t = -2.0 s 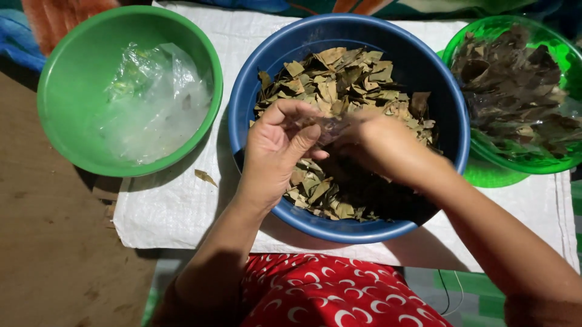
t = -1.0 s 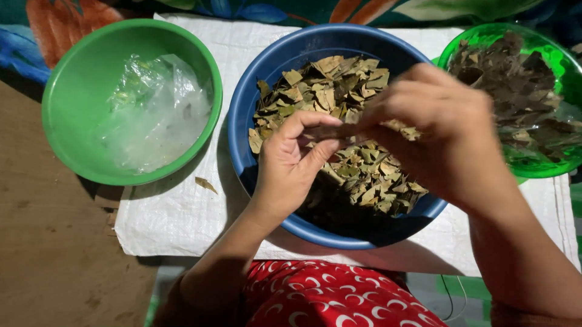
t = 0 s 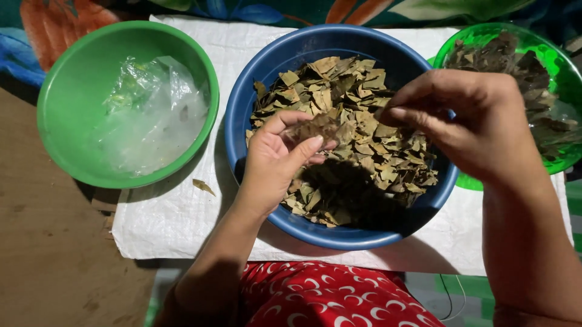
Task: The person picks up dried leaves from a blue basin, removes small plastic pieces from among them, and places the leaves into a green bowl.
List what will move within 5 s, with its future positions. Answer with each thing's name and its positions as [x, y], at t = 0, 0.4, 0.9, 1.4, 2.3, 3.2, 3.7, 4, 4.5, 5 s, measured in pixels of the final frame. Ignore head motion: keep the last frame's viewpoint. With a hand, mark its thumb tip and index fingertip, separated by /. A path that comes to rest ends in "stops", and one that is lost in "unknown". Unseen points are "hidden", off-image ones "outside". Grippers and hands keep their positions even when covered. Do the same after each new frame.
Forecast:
small clear plastic packet of dried leaves: [314, 132] [322, 142] [327, 146] [315, 143] [302, 137] [318, 145] [321, 145] [322, 145] [330, 149] [320, 149]
olive dried leaf piece: hidden hidden hidden hidden [352, 156] [345, 139] [340, 128] [359, 123] [369, 135] [351, 145]
left hand: [321, 142]/[313, 121] [333, 155]/[328, 133] [336, 158]/[332, 138] [326, 143]/[315, 131] [302, 139]/[300, 123] [317, 142]/[320, 126] [316, 142]/[318, 126] [316, 141]/[319, 128] [331, 154]/[331, 137] [335, 148]/[334, 131]
right hand: [389, 117]/[388, 109] [349, 135]/[357, 131] [362, 140]/[360, 121] [343, 129]/[351, 80] [369, 157]/[360, 150] [409, 126]/[417, 119] [355, 124]/[361, 121] [370, 122]/[373, 106] [380, 142]/[379, 127] [359, 160]/[344, 138]

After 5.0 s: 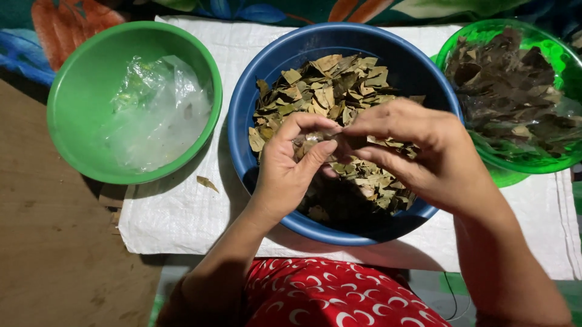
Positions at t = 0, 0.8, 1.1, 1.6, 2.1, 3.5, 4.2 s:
small clear plastic packet of dried leaves: [320, 144] [331, 148] [327, 147] [329, 152] [331, 153] [330, 155] [343, 157]
olive dried leaf piece: [350, 139] [366, 146] [354, 141] [366, 141] [368, 144] [351, 153] hidden
left hand: [335, 143]/[334, 127] [348, 160]/[348, 136] [339, 154]/[338, 139] [339, 155]/[345, 133] [344, 160]/[347, 132] [350, 164]/[341, 117] [348, 172]/[349, 122]
right hand: [358, 154]/[343, 133] [374, 149]/[372, 140] [359, 149]/[359, 132] [382, 136]/[386, 119] [381, 139]/[387, 127] [363, 157]/[370, 153] [362, 169]/[380, 165]

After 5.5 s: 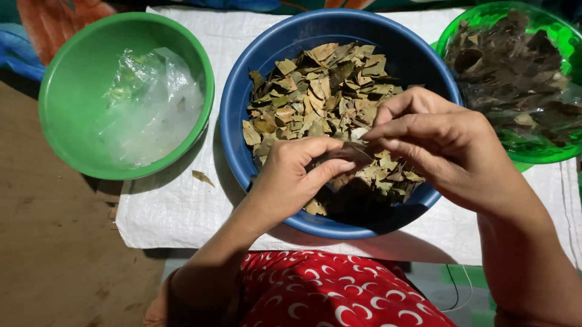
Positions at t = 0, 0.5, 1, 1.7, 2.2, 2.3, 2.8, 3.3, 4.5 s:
small clear plastic packet of dried leaves: [344, 158] [344, 157] [345, 160] [356, 155] [347, 161] [342, 161] [337, 158] [346, 174] hidden
left hand: [350, 166]/[356, 149] [342, 146]/[347, 137] [349, 153]/[349, 149] [354, 150]/[353, 144] [346, 145]/[350, 141] [342, 145]/[341, 138] [350, 172]/[342, 152] [343, 179]/[349, 160] [316, 183]/[311, 170]
right hand: [386, 144]/[368, 135] [360, 148]/[356, 143] [339, 169]/[326, 168] [376, 144]/[366, 167] [352, 160]/[355, 155] [349, 168]/[347, 155] [361, 159]/[365, 158] [371, 177]/[365, 171] [517, 124]/[501, 119]

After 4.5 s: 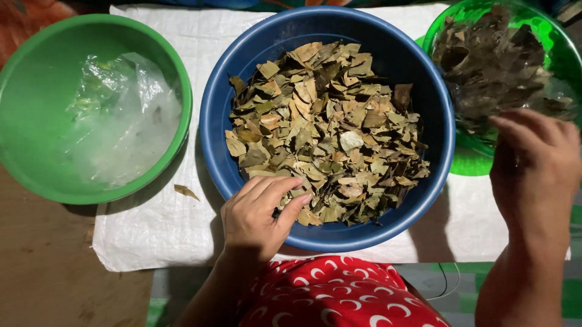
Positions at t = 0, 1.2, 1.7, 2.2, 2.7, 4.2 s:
small clear plastic bag: hidden hidden [97, 93] [84, 65] [235, 100] [305, 197]
dark brown dried leaf piece: hidden [353, 166] [353, 167] [356, 163] [371, 151] [371, 131]
left hand: [308, 195]/[302, 181] [85, 82]/[86, 82] [101, 80]/[103, 81] [91, 72]/[60, 21] [240, 97]/[223, 68] [327, 159]/[322, 123]
right hand: [507, 123]/[491, 119] [357, 178]/[358, 166] [355, 177]/[357, 167] [356, 174]/[356, 153] [378, 153]/[377, 148] [368, 124]/[380, 119]

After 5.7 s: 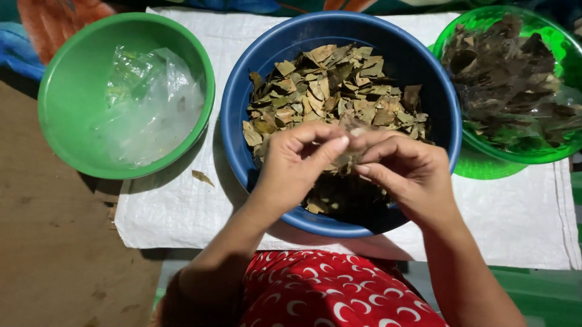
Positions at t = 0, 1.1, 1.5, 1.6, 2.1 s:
small clear plastic bag: [347, 145] [338, 104] [344, 118] [345, 121] [339, 117]
dark brown dried leaf piece: [360, 156] [358, 91] [353, 110] [351, 109] [344, 105]
left hand: [345, 143]/[350, 139] [330, 110]/[325, 103] [335, 110]/[331, 102] [350, 117]/[347, 110] [334, 125]/[331, 108]
right hand: [358, 170]/[361, 164] [369, 97]/[388, 89] [359, 133]/[362, 124] [350, 134]/[348, 123] [355, 111]/[385, 86]

